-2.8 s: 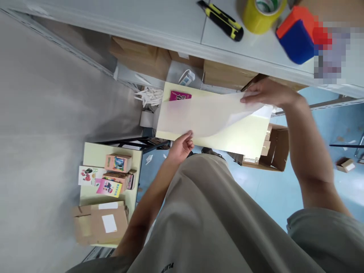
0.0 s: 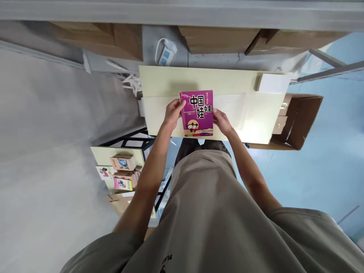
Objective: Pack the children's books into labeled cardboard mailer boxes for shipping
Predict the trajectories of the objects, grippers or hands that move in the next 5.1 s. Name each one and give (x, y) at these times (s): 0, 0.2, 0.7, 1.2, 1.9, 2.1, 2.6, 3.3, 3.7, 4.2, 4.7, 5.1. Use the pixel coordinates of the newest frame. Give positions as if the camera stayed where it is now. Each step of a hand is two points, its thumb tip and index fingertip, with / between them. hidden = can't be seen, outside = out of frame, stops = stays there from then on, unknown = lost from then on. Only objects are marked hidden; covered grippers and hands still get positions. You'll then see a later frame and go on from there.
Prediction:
purple children's book stack: (197, 113) (208, 112) (207, 112) (204, 110) (209, 111) (210, 112) (207, 108) (187, 111) (186, 112) (184, 115) stops
translucent white wrapping sheet: (219, 108) (219, 108) (219, 108) (190, 114) (196, 111) (199, 111) (200, 108) (183, 111) (182, 113) stops
left hand: (187, 97)/(184, 103) (203, 105)/(198, 106) (199, 109)/(198, 107) (197, 106)/(195, 106) (200, 117)/(196, 114) (203, 117)/(199, 111) (210, 128)/(212, 115) (184, 125)/(186, 130) (172, 125)/(174, 121) (170, 117)/(175, 111) outside (141, 71)/(146, 69)
right hand: (210, 109)/(205, 114) (216, 110)/(215, 112) (241, 116)/(243, 115) (208, 123)/(207, 124) (216, 110)/(218, 112) (213, 110)/(217, 114) (210, 109)/(217, 93) (176, 102)/(178, 93) (181, 103)/(178, 95) (182, 121)/(178, 112) outside outside

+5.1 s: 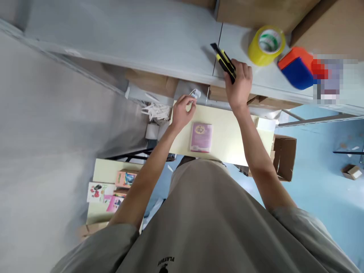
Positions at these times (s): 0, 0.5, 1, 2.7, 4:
yellow and black utility knife: (225, 62) (207, 133) (194, 130) hidden (227, 51)
left hand: (192, 104)/(196, 103) (191, 137)/(194, 133) (186, 134)/(192, 127) (196, 132)/(195, 124) (207, 99)/(207, 84)
right hand: (227, 73)/(229, 63) (207, 139)/(209, 132) (194, 135)/(196, 127) unknown

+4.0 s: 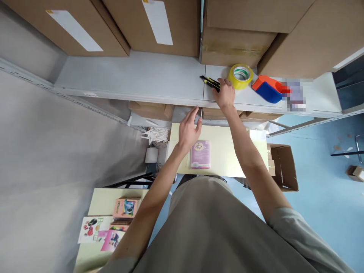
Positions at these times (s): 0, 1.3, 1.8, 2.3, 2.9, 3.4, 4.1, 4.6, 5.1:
purple children's book stack: (201, 154) (219, 156) (251, 134) (254, 135) (240, 139) (246, 146) (219, 146) (186, 142) (181, 136)
translucent white wrapping sheet: (200, 154) (219, 156) (249, 134) (253, 135) (240, 139) (246, 147) (219, 147) (186, 142) (181, 136)
left hand: (201, 118)/(199, 106) (216, 161)/(213, 155) (224, 137)/(221, 133) (242, 141)/(234, 139) (236, 151)/(233, 141) (233, 149)/(228, 146) (220, 159)/(217, 149) (183, 149)/(182, 145) (181, 144)/(180, 138)
right hand: (211, 81)/(215, 81) (219, 157)/(220, 157) (261, 139)/(249, 133) (259, 136)/(248, 130) (249, 136)/(239, 144) (256, 137)/(240, 139) (224, 146)/(218, 152) (195, 149)/(198, 146) (184, 145)/(188, 142)

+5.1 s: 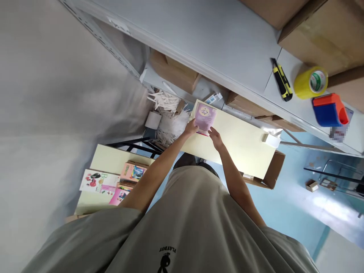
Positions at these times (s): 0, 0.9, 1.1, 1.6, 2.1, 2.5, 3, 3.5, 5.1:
labeled cardboard mailer box: (108, 225) (108, 225) (108, 225) (103, 242) (93, 239) (133, 224) (195, 213) (227, 185) (248, 151)
left hand: (200, 126)/(199, 119) (159, 218)/(161, 217) (140, 234)/(140, 235) (132, 253)/(128, 251) (101, 272)/(98, 269) (84, 270)/(84, 261) (160, 230)/(157, 207) (197, 180)/(194, 177) (239, 151)/(231, 140)
right hand: (207, 130)/(207, 126) (166, 207)/(165, 199) (152, 226)/(152, 221) (128, 230)/(134, 225) (124, 248)/(133, 232) (176, 243)/(182, 229) (224, 221)/(224, 205) (254, 201)/(251, 188) (270, 155)/(258, 146)

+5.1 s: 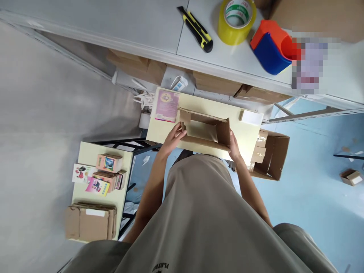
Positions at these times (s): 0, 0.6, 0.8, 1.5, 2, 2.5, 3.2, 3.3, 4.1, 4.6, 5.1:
orange and blue tape dispenser: (273, 47) (273, 47) (273, 47) (273, 47) (273, 47) (273, 47) (273, 47) (273, 47) (273, 44) (225, 118) (202, 135)
left hand: (187, 130)/(185, 121) (194, 130)/(188, 116) (189, 125)/(187, 113) (191, 125)/(190, 123) (190, 119)/(193, 118) (188, 120)/(192, 119) (192, 123)/(195, 122) (192, 123)/(195, 123) (242, 71)/(248, 67) (213, 133)/(212, 129) (191, 128)/(195, 125)
right hand: (231, 131)/(225, 124) (226, 132)/(225, 125) (225, 133)/(226, 125) (227, 135)/(229, 125) (228, 126)/(231, 122) (229, 124)/(230, 123) (227, 125)/(225, 129) (226, 126)/(224, 130) (265, 47)/(272, 47) (223, 129)/(220, 123) (202, 143)/(206, 140)

